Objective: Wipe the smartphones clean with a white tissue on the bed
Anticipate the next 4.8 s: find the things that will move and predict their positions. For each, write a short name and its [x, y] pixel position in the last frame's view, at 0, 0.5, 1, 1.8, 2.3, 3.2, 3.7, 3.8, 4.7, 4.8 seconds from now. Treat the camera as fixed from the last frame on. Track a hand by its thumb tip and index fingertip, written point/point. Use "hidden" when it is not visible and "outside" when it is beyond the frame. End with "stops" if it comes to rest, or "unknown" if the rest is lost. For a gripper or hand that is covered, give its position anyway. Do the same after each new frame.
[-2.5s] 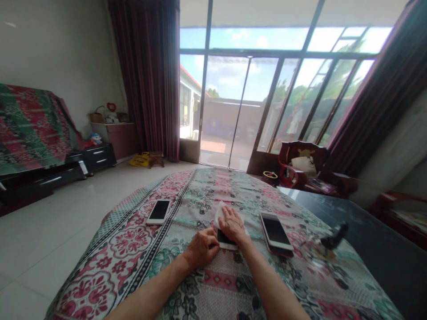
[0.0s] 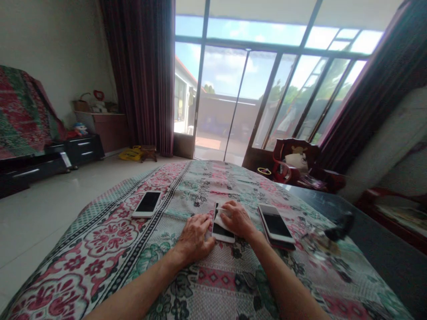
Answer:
white tissue: [221, 220] [229, 215] [219, 204] [215, 223] [217, 208] [216, 228] [215, 226] [216, 226] [212, 229] [214, 230]
left hand: [212, 237]/[214, 223] [213, 237]/[214, 223] [213, 237]/[215, 225] [212, 235]/[215, 228] [214, 236]/[216, 231] [214, 236]/[216, 226] [208, 216]/[214, 214] [208, 214]/[214, 212] stops
right hand: [222, 214]/[221, 209] [232, 201]/[228, 197] [221, 206]/[218, 203] [219, 224]/[214, 223] [218, 209]/[216, 209] [219, 228]/[213, 228] [219, 227]/[214, 226] [220, 227]/[214, 226] [217, 234]/[212, 238] [219, 235]/[215, 239]

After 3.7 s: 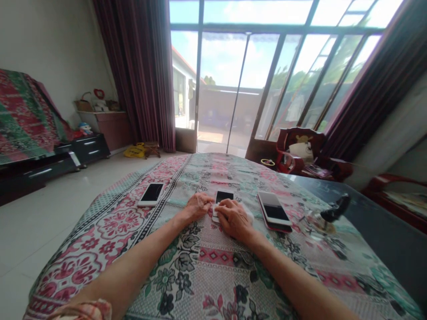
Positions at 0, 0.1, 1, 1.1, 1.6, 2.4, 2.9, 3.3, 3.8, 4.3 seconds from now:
white tissue: [216, 212] [216, 212] [213, 215] [214, 216] [213, 214] [224, 219] [216, 219] [221, 214] [223, 214] [226, 203]
right hand: [219, 213]/[214, 212] [219, 213]/[214, 212] [217, 219]/[212, 223] [219, 220]/[215, 223] [216, 219]/[214, 222] [231, 220]/[223, 223] [223, 222]/[217, 224] [227, 218]/[220, 221] [231, 219]/[223, 221] [228, 206]/[224, 207]

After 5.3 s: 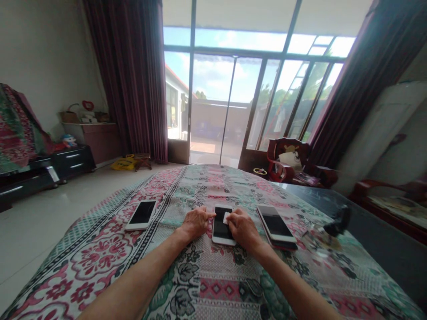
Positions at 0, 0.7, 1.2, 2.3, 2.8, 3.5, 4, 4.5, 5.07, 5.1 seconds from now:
white tissue: [227, 218] [224, 209] [226, 208] [224, 206] [219, 211] [217, 212] [220, 216] [224, 207] [227, 218] [227, 217]
left hand: [209, 217]/[215, 216] [208, 217]/[215, 216] [215, 224]/[215, 226] [215, 226]/[218, 221] [215, 226]/[217, 223] [216, 226]/[215, 227] [217, 226]/[218, 225] [217, 226]/[219, 223] stops
right hand: [230, 220]/[226, 223] [226, 208]/[223, 208] [226, 206]/[223, 206] [226, 206]/[222, 206] [221, 211]/[217, 213] [217, 209]/[215, 214] [223, 218]/[221, 223] [225, 209]/[221, 211] [230, 220]/[224, 223] [230, 221]/[225, 224]

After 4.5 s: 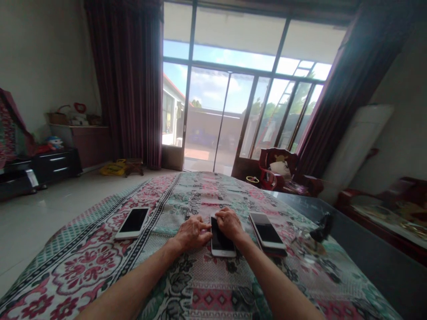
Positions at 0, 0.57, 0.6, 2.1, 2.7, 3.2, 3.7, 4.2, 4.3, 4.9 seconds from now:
white tissue: [218, 214] [220, 225] [220, 225] [220, 216] [217, 216] [217, 220] [215, 219] [212, 214] [212, 218] [210, 215]
left hand: [210, 234]/[212, 230] [210, 235]/[213, 229] [210, 235]/[213, 229] [217, 252]/[214, 227] [209, 257]/[212, 224] stops
right hand: [219, 217]/[214, 219] [223, 228]/[218, 231] [224, 229]/[218, 232] [223, 215]/[217, 217] [221, 216]/[215, 215] [222, 220]/[215, 221] [219, 220]/[214, 222] [215, 215]/[210, 217] [215, 217]/[211, 219] [211, 213]/[207, 216]

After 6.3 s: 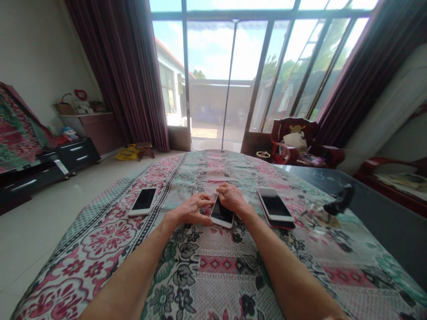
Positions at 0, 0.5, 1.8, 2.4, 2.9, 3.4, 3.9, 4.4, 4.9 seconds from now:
white tissue: [219, 193] [237, 214] [223, 197] [228, 196] [231, 195] [231, 195] [233, 205] [235, 198] [221, 205]
white smartphone with black screen: [223, 210] [218, 205] [221, 200] [221, 201] [221, 200] [220, 200] stops
left hand: [211, 224]/[216, 205] [206, 216]/[207, 204] [205, 207]/[206, 196] [205, 207]/[207, 197] [206, 207]/[205, 196] [205, 206]/[205, 196] [204, 205]/[205, 196] [204, 206]/[205, 196] [199, 201]/[201, 192]
right hand: [220, 193]/[215, 194] [230, 192]/[228, 194] [225, 192]/[223, 193] [212, 192]/[210, 196] [234, 191]/[232, 192] [233, 192]/[231, 192] [233, 200]/[230, 194] [237, 201]/[236, 192] [229, 196]/[225, 184]

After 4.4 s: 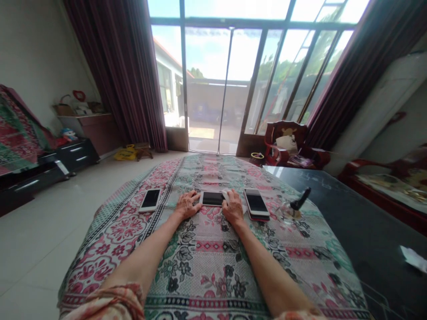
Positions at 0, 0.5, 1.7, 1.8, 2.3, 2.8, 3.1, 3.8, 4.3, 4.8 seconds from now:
white tissue: [225, 197] [214, 203] [213, 198] [219, 200] [204, 194] [209, 198] stops
left hand: [200, 204]/[201, 196] [196, 200]/[198, 192] [212, 198]/[215, 198] [215, 199]/[219, 199] [201, 196]/[206, 196] [206, 198]/[212, 197] [202, 194]/[207, 193] [199, 201]/[205, 200] [202, 196]/[208, 195] [202, 201]/[209, 201]
right hand: [227, 200]/[227, 192] [220, 196]/[218, 186] [225, 207]/[226, 191] stops

